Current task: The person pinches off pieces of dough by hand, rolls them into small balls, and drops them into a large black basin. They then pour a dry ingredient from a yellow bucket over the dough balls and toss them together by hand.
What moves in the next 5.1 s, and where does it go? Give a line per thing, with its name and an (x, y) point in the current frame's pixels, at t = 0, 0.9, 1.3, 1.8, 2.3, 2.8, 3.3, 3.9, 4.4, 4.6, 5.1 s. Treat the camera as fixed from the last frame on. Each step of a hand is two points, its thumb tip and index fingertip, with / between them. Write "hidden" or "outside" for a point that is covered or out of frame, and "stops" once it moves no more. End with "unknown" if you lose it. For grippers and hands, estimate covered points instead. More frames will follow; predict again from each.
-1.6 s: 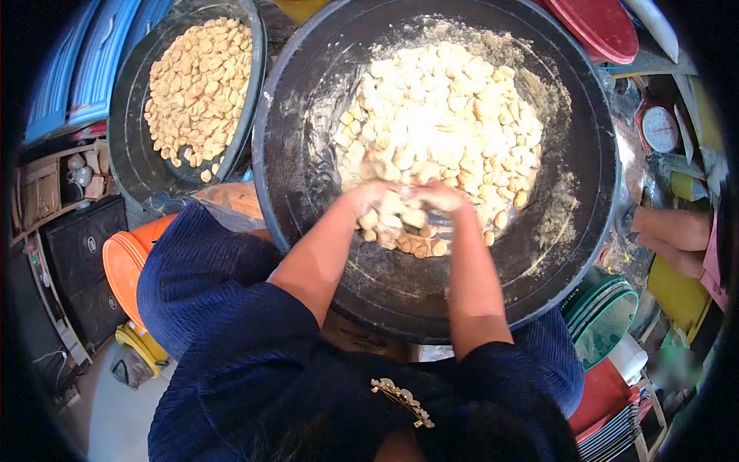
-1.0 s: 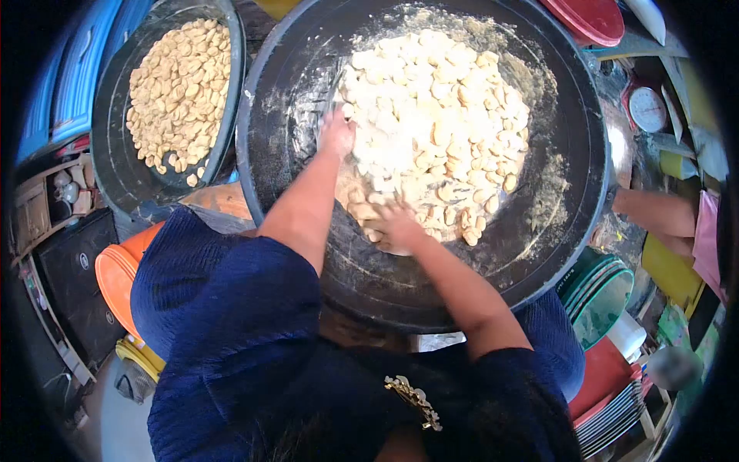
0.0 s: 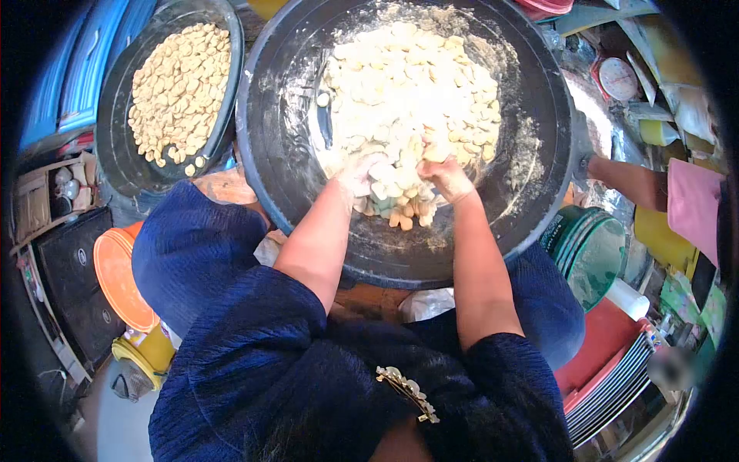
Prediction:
flour-coated dough pieces: (408, 121) (426, 186) (440, 196) (448, 181) (421, 144) (409, 133) (436, 139) (457, 176) (457, 181) (451, 176) (443, 165)
left hand: (386, 152)/(395, 156) (424, 173)/(444, 169) (444, 172)/(456, 182) (446, 207)/(474, 189) (392, 154)/(394, 153) (391, 201)/(402, 191) (430, 181)/(447, 176) (484, 212)/(485, 193) (468, 202)/(470, 203) (455, 183)/(458, 188) (439, 171)/(441, 173)
right hand: (419, 163)/(420, 140) (462, 255)/(464, 190) (444, 244)/(461, 181) (467, 220)/(462, 185) (475, 217)/(477, 192) (485, 214)/(490, 187) (476, 216)/(479, 181) (513, 191)/(508, 180) (488, 206)/(486, 192) (516, 173)/(512, 165) (492, 183)/(485, 161)

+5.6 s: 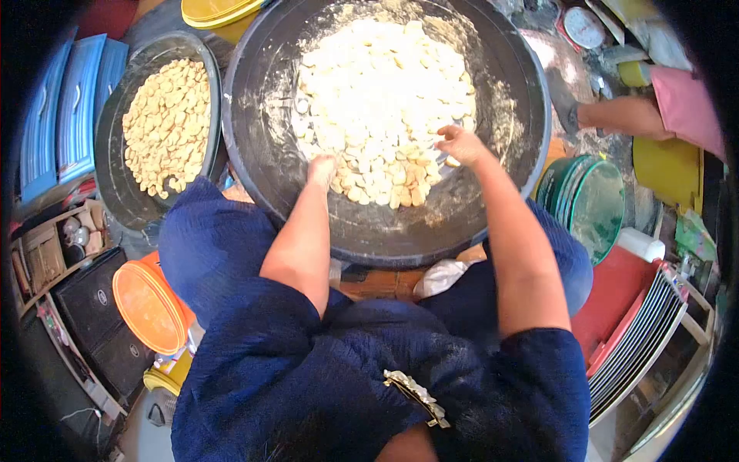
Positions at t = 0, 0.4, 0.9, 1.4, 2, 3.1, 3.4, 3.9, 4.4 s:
flour-coated dough pieces: (385, 111) (379, 108) (376, 105) (366, 101) (356, 104) (367, 108) (378, 107) (370, 105) (371, 98)
left hand: (337, 155)/(340, 157) (355, 168)/(353, 171) (329, 129)/(336, 130) (343, 115)/(352, 111) (347, 105)/(359, 104) (343, 136)/(345, 136) (307, 123)/(313, 125) (335, 135)/(337, 133) (314, 119)/(307, 118)
right hand: (436, 142)/(440, 130) (363, 196)/(359, 188) (344, 151)/(344, 130) (375, 107)/(375, 92) (377, 94)/(379, 93) (382, 124)/(385, 125) (393, 103)/(404, 102) (387, 149)/(397, 129) (351, 166)/(335, 155)

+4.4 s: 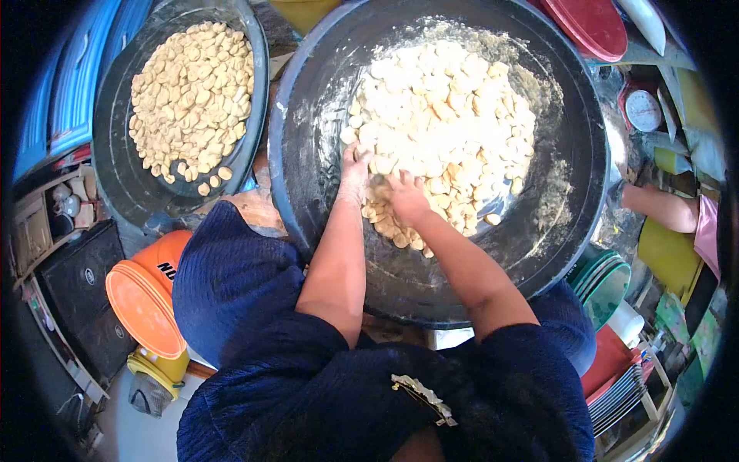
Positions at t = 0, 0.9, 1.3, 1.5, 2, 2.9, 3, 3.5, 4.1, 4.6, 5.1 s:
flour-coated dough pieces: (439, 141) (463, 178) (545, 344) (542, 321) (541, 276) (533, 253) (532, 256) (524, 257) (445, 147) (443, 147) (445, 153)
left hand: (372, 147)/(361, 139) (436, 130)/(456, 126) (565, 345)/(566, 292) (545, 314)/(547, 293) (561, 268)/(548, 275) (554, 216)/(548, 207) (558, 220)/(545, 193) (556, 278)/(558, 246) (371, 109)/(355, 100) (404, 162)/(390, 132) (411, 211)/(392, 182)
right hand: (398, 209)/(383, 190) (456, 186)/(461, 156) (593, 351)/(606, 321) (608, 314)/(621, 302) (593, 286)/(588, 251) (543, 277)/(558, 234) (527, 285)/(538, 254) (552, 246)/(543, 237) (536, 277)/(536, 244) (529, 277)/(532, 239) (525, 272)/(528, 235)

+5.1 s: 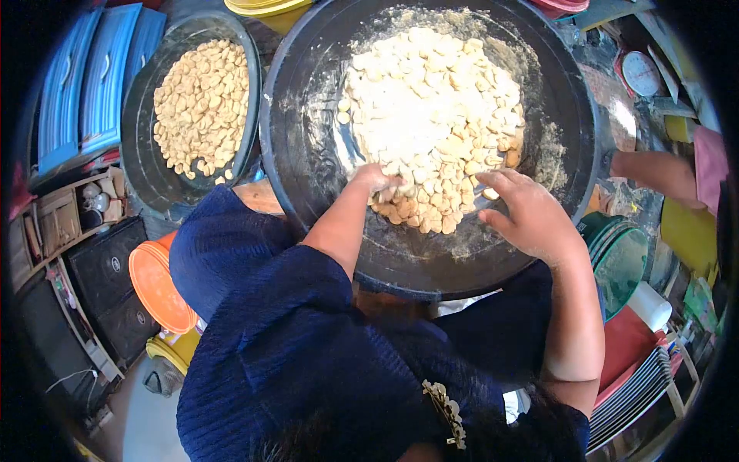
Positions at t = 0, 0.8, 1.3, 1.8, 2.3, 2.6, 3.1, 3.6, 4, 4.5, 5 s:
flour-coated dough pieces: (430, 129) (466, 203) (467, 192) (452, 188) (462, 203) (455, 191) (450, 189) (447, 182) (452, 184) (430, 176) (433, 179)
left hand: (401, 186)/(384, 163) (431, 182)/(451, 171) (458, 185)/(472, 183) (430, 178)/(466, 192) (443, 202)/(457, 175) (436, 208)/(449, 183) (444, 217)/(450, 186) (449, 205)/(457, 170) (427, 166)/(464, 178) (437, 196)/(447, 174) (435, 181)/(444, 169)
right hand: (487, 210)/(486, 173) (466, 211)/(471, 180) (483, 206)/(482, 158) (505, 170)/(495, 155) (473, 227)/(470, 189) (552, 156)/(537, 129) (533, 155)/(528, 128) (511, 183)/(511, 145) (443, 253)/(448, 213) (460, 224)/(462, 182) (494, 182)/(483, 192)

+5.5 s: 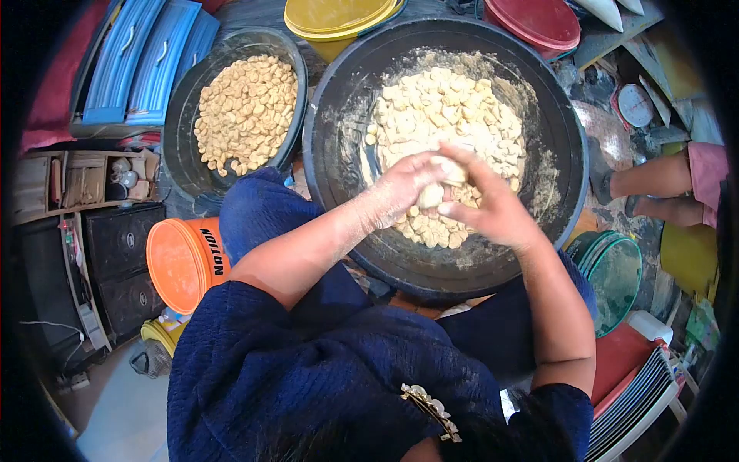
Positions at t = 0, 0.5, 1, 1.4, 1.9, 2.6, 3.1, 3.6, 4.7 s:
flour-coated dough pieces: (443, 158) (457, 155) (470, 156) (445, 155) (441, 151) (439, 153) (445, 155) (456, 172) (438, 159)
left hand: (446, 160)/(455, 165) (451, 184)/(459, 164) (433, 180)/(443, 173) (393, 134)/(396, 132) (371, 157)/(366, 155) (394, 189)/(391, 164) (418, 173)/(427, 163) (421, 193)/(436, 171) (405, 177)/(407, 178)
right hand: (446, 200)/(446, 147) (449, 202)/(443, 169) (462, 174)/(471, 164) (468, 172)/(480, 154) (445, 205)/(451, 184) (495, 182)/(513, 172) (433, 180)/(432, 158) (437, 189)/(428, 174) (459, 162)/(454, 165)

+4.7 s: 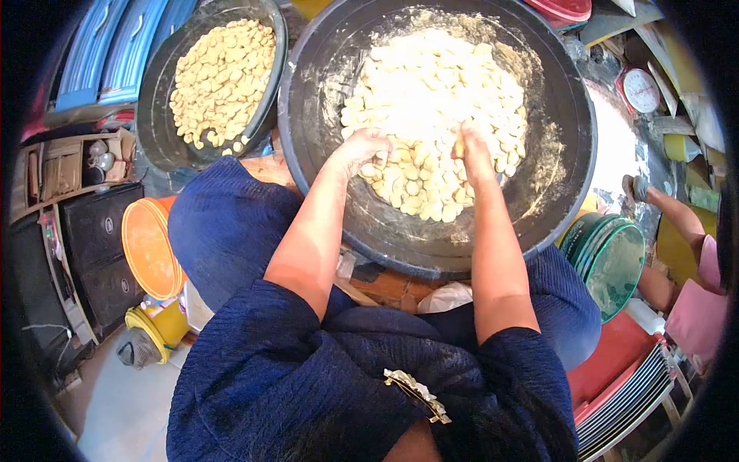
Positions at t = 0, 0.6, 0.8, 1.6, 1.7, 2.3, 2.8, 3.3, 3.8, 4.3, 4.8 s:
flour-coated dough pieces: (433, 122) (432, 114) (432, 115) (430, 118) (429, 118) (424, 118) (422, 114) (426, 116) (418, 107) (424, 109) (433, 116)
left hand: (394, 141)/(397, 142) (372, 130)/(374, 131) (405, 188)/(394, 161) (375, 132)/(372, 134) (369, 127)/(375, 137) (414, 152)/(424, 155) (403, 160)/(411, 160) (380, 144)/(379, 143) (394, 141)/(399, 125) (372, 111)/(373, 106) (379, 128)/(368, 124)
right hand: (457, 126)/(451, 130) (372, 186)/(361, 166) (453, 152)/(466, 132) (476, 135)/(464, 155) (432, 134)/(430, 153) (447, 140)/(445, 133) (427, 169)/(436, 163) (423, 183)/(437, 177) (397, 148)/(393, 136) (421, 112)/(450, 107) (491, 146)/(508, 147)

